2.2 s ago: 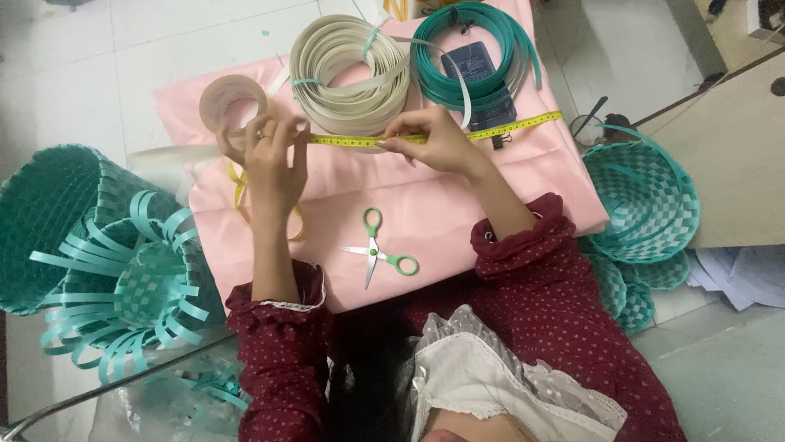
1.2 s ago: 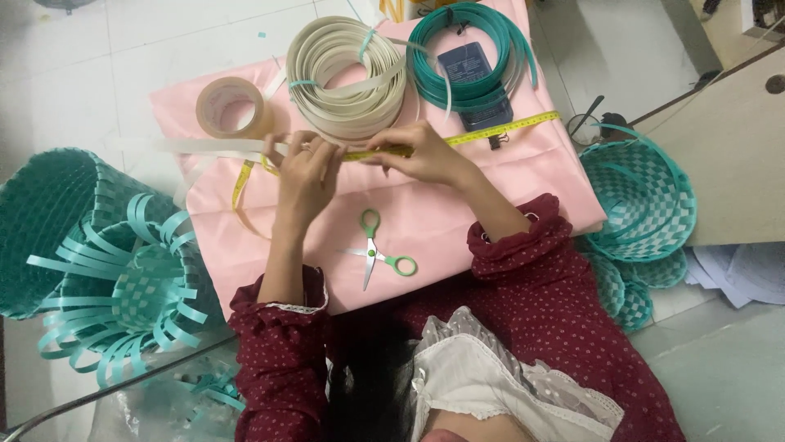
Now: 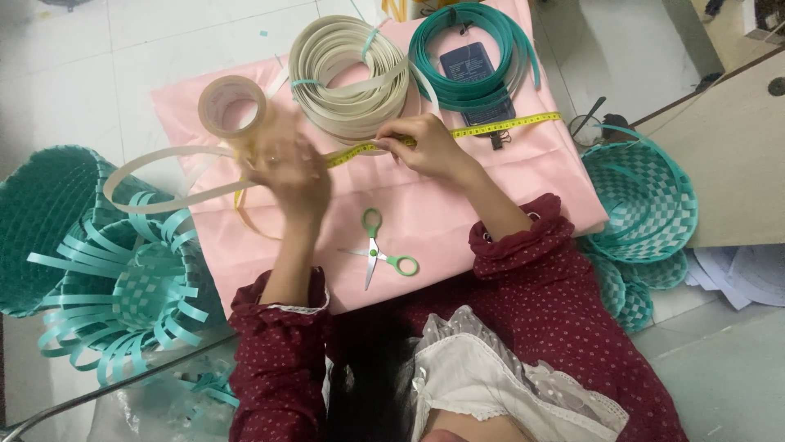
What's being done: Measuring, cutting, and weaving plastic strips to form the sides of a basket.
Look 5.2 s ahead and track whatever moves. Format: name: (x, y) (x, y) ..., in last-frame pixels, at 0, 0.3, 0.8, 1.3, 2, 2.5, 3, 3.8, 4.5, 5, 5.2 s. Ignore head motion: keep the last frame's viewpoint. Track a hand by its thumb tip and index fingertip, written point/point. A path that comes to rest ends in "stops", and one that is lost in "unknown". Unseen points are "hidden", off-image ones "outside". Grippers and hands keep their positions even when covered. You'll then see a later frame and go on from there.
green-handled scissors: (374, 253) (374, 253) (374, 253) (374, 253) (382, 251) (406, 234) (410, 247) (424, 223) (376, 176) stops
yellow measuring tape: (347, 153) (373, 144) (375, 150) (378, 151) (384, 148) (379, 146) stops
single cream plastic strip: (110, 190) (122, 192) (125, 187) (132, 187) (137, 184) stops
left hand: (302, 136)/(301, 124) (371, 139)/(366, 140) (368, 140)/(372, 141) (367, 143)/(371, 147) (364, 141)/(368, 147) (361, 137)/(365, 142) (359, 138)/(364, 141) (356, 137)/(362, 145) stops
right hand: (382, 143)/(375, 143) (380, 145)/(376, 148) (379, 146)/(374, 150) (378, 146)/(375, 135) (404, 256)/(392, 234) (441, 233)/(417, 228) (440, 239)/(425, 238) (413, 238)/(408, 203) (361, 195)/(364, 174) stops

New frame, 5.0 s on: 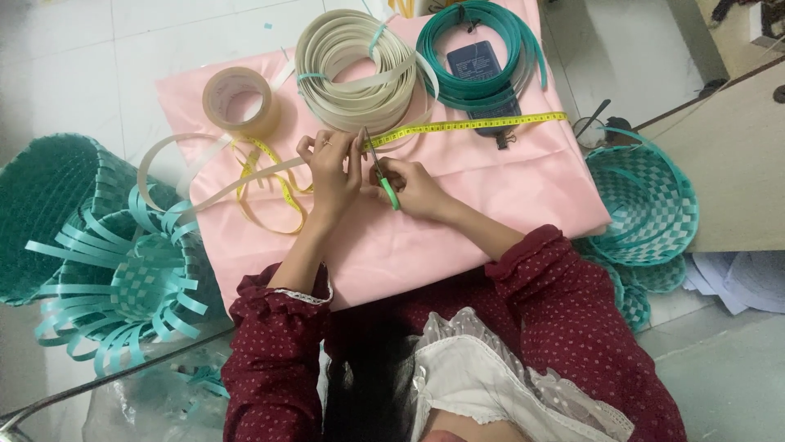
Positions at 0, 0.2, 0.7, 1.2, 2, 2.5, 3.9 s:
yellow measuring tape: (386, 138) (386, 138) (385, 139) (385, 139) (381, 135) (373, 119) (383, 124)
left hand: (360, 133)/(366, 142) (360, 133)/(366, 143) (360, 133)/(366, 143) (359, 133)/(366, 142) (358, 132)/(361, 145) (335, 134)/(351, 139) (361, 140)/(358, 152)
right hand: (367, 190)/(368, 172) (366, 190)/(368, 170) (367, 191)/(373, 178) (366, 192)/(369, 174) (365, 199)/(373, 182) stops

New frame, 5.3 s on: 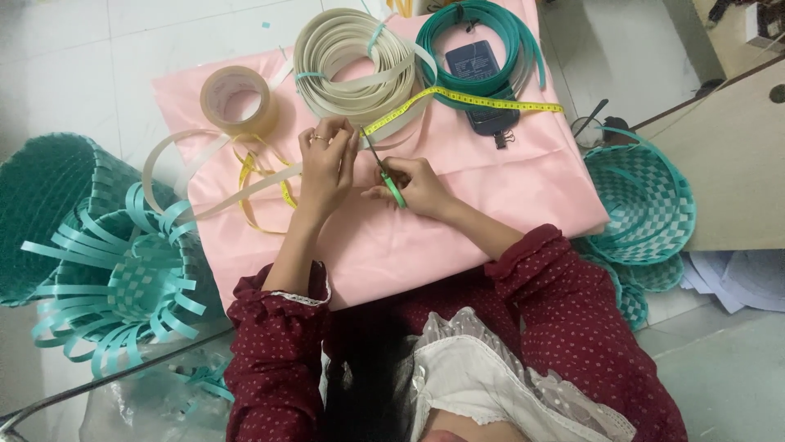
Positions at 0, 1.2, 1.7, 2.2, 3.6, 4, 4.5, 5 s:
green-handled scissors: (383, 172) (386, 170) (387, 167) (408, 186) stops
yellow measuring tape: (383, 120) (390, 127) (397, 136) (390, 137) (321, 130) (324, 151) (329, 139) (352, 158)
single cream plastic strip: (147, 174) (148, 173) (149, 172) (149, 177) (415, 93) (435, 87) (405, 52) (418, 65)
left hand: (357, 136)/(356, 149) (369, 142)/(363, 155) (367, 138)/(359, 154) (379, 154)/(374, 139) (323, 127)/(302, 113) (322, 138)/(290, 117) (332, 142)/(328, 126) (348, 162)/(345, 144)
right hand: (368, 194)/(379, 181) (368, 195)/(383, 182) (370, 190)/(386, 184) (409, 224)/(403, 160) (580, 57)/(551, 67) (607, 66)/(586, 60) (482, 71)/(557, 51) (393, 132)/(395, 94)

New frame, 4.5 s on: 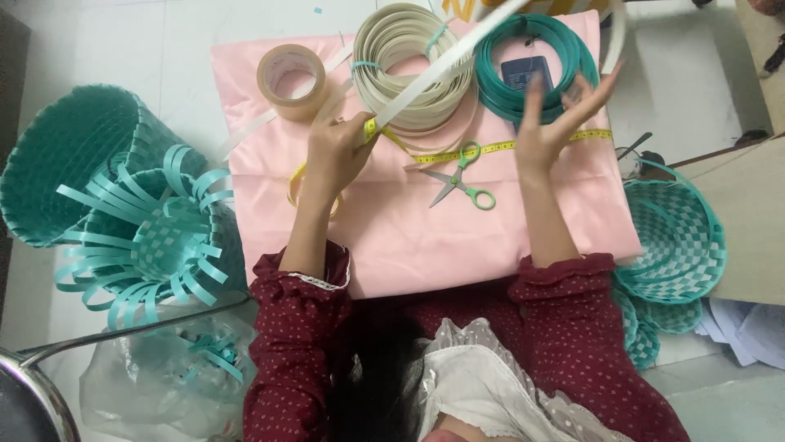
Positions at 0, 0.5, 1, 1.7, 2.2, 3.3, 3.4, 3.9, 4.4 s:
yellow measuring tape: (372, 128) (388, 150) (388, 155) (362, 134) (367, 116) (406, 162) (404, 162) (404, 162) (363, 140)
single cream plastic strip: (460, 52) (472, 66) (484, 114) (521, 85) (579, 47) (463, 57) (516, 42) (505, 40) (496, 66)
left hand: (374, 132)/(374, 115) (385, 153)/(386, 135) (385, 163)/(385, 143) (341, 126)/(328, 117) (369, 141)/(354, 108) (370, 124)/(351, 77) (379, 130)/(366, 86) (399, 144)/(393, 124) (350, 146)/(327, 123)
right hand: (532, 80)/(613, 70) (438, 129)/(445, 92) (407, 145)/(422, 125) (529, 83)/(540, 97) (625, 50)/(640, 45) (481, 70)/(482, 50) (520, 55)/(527, 35) (510, 57)/(519, 37) (378, 164)/(381, 133)

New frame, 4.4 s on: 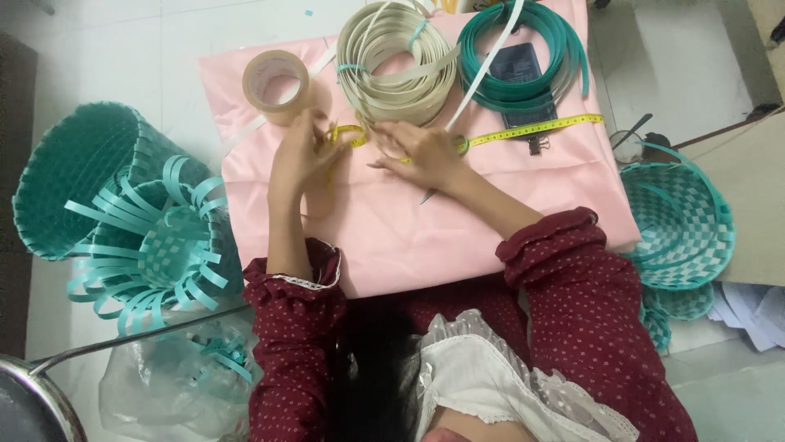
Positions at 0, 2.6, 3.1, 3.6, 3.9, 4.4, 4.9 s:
green-handled scissors: (430, 193) (443, 187) (438, 172) (464, 181) stops
yellow measuring tape: (362, 138) hidden hidden (501, 122) stops
single cream plastic strip: (491, 55) hidden hidden (726, 140) (674, 171) (530, 188) (527, 200)
coil of cream plastic strapping: (395, 64) (395, 64) (395, 64) (395, 64) (400, 62) (440, 8) (528, 38)
left hand: (350, 144)/(326, 123) (461, 213)/(456, 187) (442, 189)/(441, 175) (445, 125)/(440, 88) (402, 111)/(402, 88) (465, 57)/(453, 14) (490, 111)/(530, 30)

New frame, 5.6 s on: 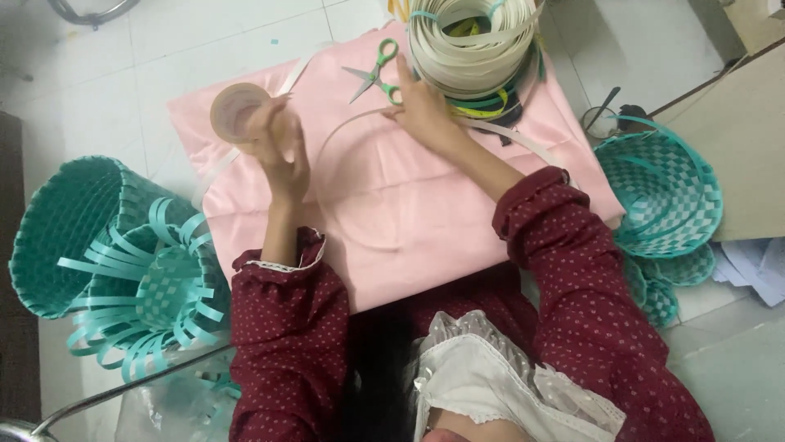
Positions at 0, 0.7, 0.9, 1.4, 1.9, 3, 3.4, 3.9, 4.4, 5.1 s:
green-handled scissors: (374, 77) (287, 115) stops
single cream plastic strip: (374, 113) (471, 141) (468, 168) (467, 160) (467, 162) (466, 162) (462, 161) (466, 161) (469, 163) (502, 160)
unfinished teal basket with loose strips: (153, 289) (153, 289) (153, 289) (153, 289) (153, 289) (157, 283) (157, 283) (97, 280) (235, 238) (327, 190)
small teal checkered basket: (171, 289) (171, 289) (171, 289) (153, 291) (139, 296) hidden hidden hidden hidden hidden
left hand: (301, 121)/(286, 101) (246, 206)/(224, 185) (177, 270)/(128, 274) (220, 277)/(194, 283) (129, 289)/(128, 287) (172, 267)/(141, 266) (172, 276)/(158, 282) (32, 283)/(30, 269) (227, 177)/(204, 162) (208, 292)/(214, 290)
right hand: (384, 111)/(400, 63) (518, 135)/(522, 133) (562, 167)/(563, 163) (532, 174)/(535, 171) (532, 171)/(537, 168) (533, 171)/(537, 169) (530, 171)/(536, 170) (533, 173)/(538, 171) (530, 173)/(534, 171) (530, 170)/(533, 162)

